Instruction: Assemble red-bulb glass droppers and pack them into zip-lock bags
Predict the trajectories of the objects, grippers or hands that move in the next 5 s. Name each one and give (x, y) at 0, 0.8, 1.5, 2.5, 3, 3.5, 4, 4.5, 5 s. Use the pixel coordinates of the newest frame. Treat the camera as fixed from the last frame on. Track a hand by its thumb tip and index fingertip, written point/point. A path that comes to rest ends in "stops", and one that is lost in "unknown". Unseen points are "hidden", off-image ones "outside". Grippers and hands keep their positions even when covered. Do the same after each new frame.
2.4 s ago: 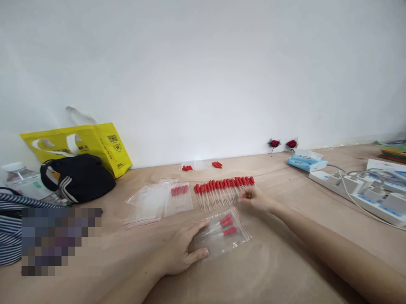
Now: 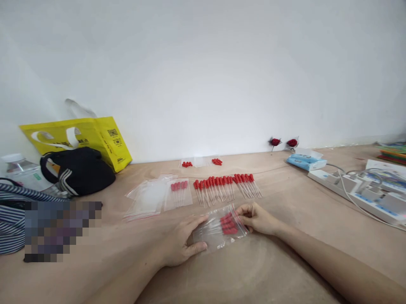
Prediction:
clear zip-lock bag: (219, 229) (221, 229) (220, 230) (219, 226) (219, 229) (222, 231) (222, 236) (215, 237) (209, 240)
red-bulb glass dropper: (232, 187) (226, 186) (245, 197) (220, 216) (217, 219) (216, 221) hidden hidden hidden
left hand: (205, 246)/(209, 219) (204, 247)/(207, 219) (204, 246)/(208, 219) (205, 246)/(209, 218) (204, 247)/(209, 219) (201, 250)/(213, 226) (198, 252)/(215, 229) (195, 222)/(200, 213) (219, 241)/(213, 225)
right hand: (233, 220)/(234, 222) (223, 178)/(223, 177) (252, 183)/(250, 184) (227, 211)/(227, 212) (227, 211)/(226, 216) (230, 215)/(231, 222) (240, 218)/(231, 212) (241, 231)/(231, 234) (239, 224)/(229, 227)

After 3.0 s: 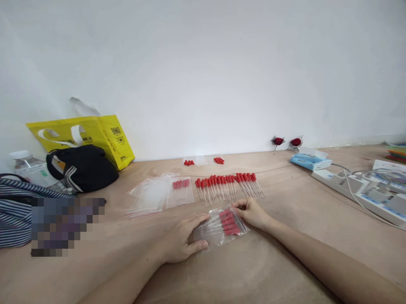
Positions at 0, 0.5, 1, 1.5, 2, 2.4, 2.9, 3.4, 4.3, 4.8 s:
clear zip-lock bag: (220, 227) (223, 229) (223, 234) (216, 234) (209, 237) (180, 193) stops
clear zip-lock bag: hidden hidden hidden hidden hidden (147, 196) (149, 195) (134, 193) (212, 237) (212, 231)
left hand: (205, 245)/(210, 217) (202, 247)/(214, 223) (199, 250)/(216, 227) (196, 220)/(201, 211) (220, 239)/(214, 223) (182, 186)/(174, 184) (150, 196)/(140, 191) (129, 200)/(131, 199) (222, 261)/(225, 220) (222, 257)/(222, 215)
right hand: (229, 209)/(228, 214) (232, 214)/(232, 221) (241, 217)/(233, 210) (242, 230)/(232, 232) (240, 223)/(230, 225) (241, 221)/(233, 221) (240, 223)/(235, 224) (239, 224)/(235, 226) (242, 249)/(233, 239) (242, 251)/(233, 239)

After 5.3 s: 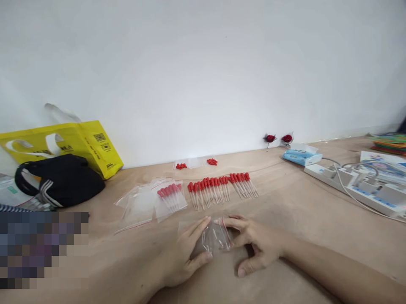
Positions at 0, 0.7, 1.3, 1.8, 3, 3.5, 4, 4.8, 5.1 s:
clear zip-lock bag: (208, 237) (213, 234) (213, 234) (212, 237) (217, 235) stops
red-bulb glass dropper: (233, 184) (233, 184) (233, 184) (241, 205) (215, 237) stops
red-bulb glass dropper: hidden hidden hidden hidden (241, 182) (239, 182) (232, 209) (214, 231) (214, 231)
left hand: (208, 256)/(211, 220) (208, 253)/(212, 227) (200, 259)/(210, 226) (200, 257)/(210, 226) (201, 258)/(209, 237) (199, 261)/(207, 241) (198, 258)/(204, 225) (197, 261)/(206, 230) (197, 262)/(207, 233)
right hand: (242, 283)/(221, 256) (231, 174)/(233, 173) (229, 166)/(232, 171) (249, 187)/(249, 196) (235, 178)/(236, 176) (237, 178)/(241, 164) (236, 201)/(239, 199) (237, 200)/(239, 204) (240, 178)/(242, 177)

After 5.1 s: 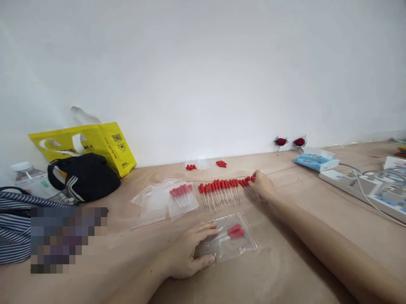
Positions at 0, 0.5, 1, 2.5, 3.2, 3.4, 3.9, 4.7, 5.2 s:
red-bulb glass dropper: (256, 186) (254, 192) (239, 215) (226, 229) (226, 229) (226, 229) (226, 229) hidden hidden
red-bulb glass dropper: hidden hidden (263, 185) (263, 185) (266, 187) (260, 198) (245, 210) (230, 226) (226, 226)
left hand: (212, 261)/(221, 233) (211, 261)/(220, 234) (211, 260)/(216, 221) (211, 263)/(216, 237) (213, 264)/(219, 236) (213, 263)/(220, 235) (213, 263)/(220, 236) (213, 262)/(220, 229) (212, 262)/(220, 234)
right hand: (251, 181)/(253, 179) (252, 183)/(256, 171) (245, 205)/(248, 205) (256, 177)/(257, 179) (262, 173)/(260, 176) (265, 182)/(262, 187) (252, 198)/(254, 202) (239, 217)/(236, 219) (244, 192)/(244, 194)

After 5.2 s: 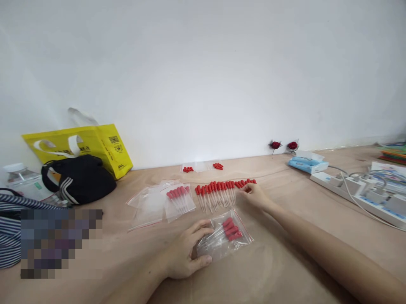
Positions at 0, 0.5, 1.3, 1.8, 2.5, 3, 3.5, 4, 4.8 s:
clear zip-lock bag: (225, 235) (225, 235) (224, 236) (224, 234) (223, 235) (224, 235) (219, 242) (182, 205) (178, 202)
red-bulb glass dropper: hidden (240, 190) (251, 202) (233, 214) (224, 224) (221, 227) hidden hidden hidden
left hand: (208, 262)/(217, 234) (207, 263)/(216, 234) (207, 261)/(216, 233) (208, 262)/(217, 232) (208, 262)/(216, 230) (208, 261)/(216, 232) (222, 231)/(217, 211) (182, 193)/(175, 192) (144, 210)/(134, 203)
right hand: (239, 194)/(240, 196) (232, 191)/(231, 190) (250, 196)/(256, 192) (237, 211)/(239, 210) (232, 214)/(235, 215) (238, 208)/(246, 219) (231, 226)/(235, 229) (238, 213)/(236, 213) (239, 216)/(236, 214)

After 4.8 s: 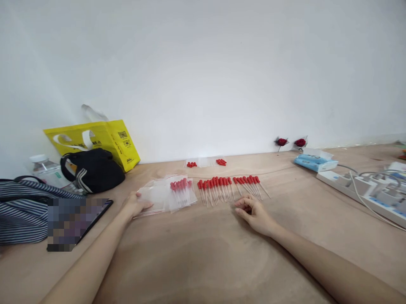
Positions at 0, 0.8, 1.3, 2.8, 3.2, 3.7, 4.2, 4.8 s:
clear zip-lock bag: (152, 199) (217, 239) (216, 232) (221, 228) stops
red-bulb glass dropper: hidden hidden (238, 186) (238, 186) (237, 186) (249, 194) (230, 215) (218, 229)
left hand: (149, 201)/(140, 194) (203, 248)/(208, 232) unknown
right hand: (238, 210)/(236, 209) (236, 212)/(236, 215) (243, 231)/(237, 231) (238, 214)/(238, 218) (238, 183)/(237, 181) (248, 187)/(253, 176) (236, 211)/(239, 210) (241, 202)/(238, 204)

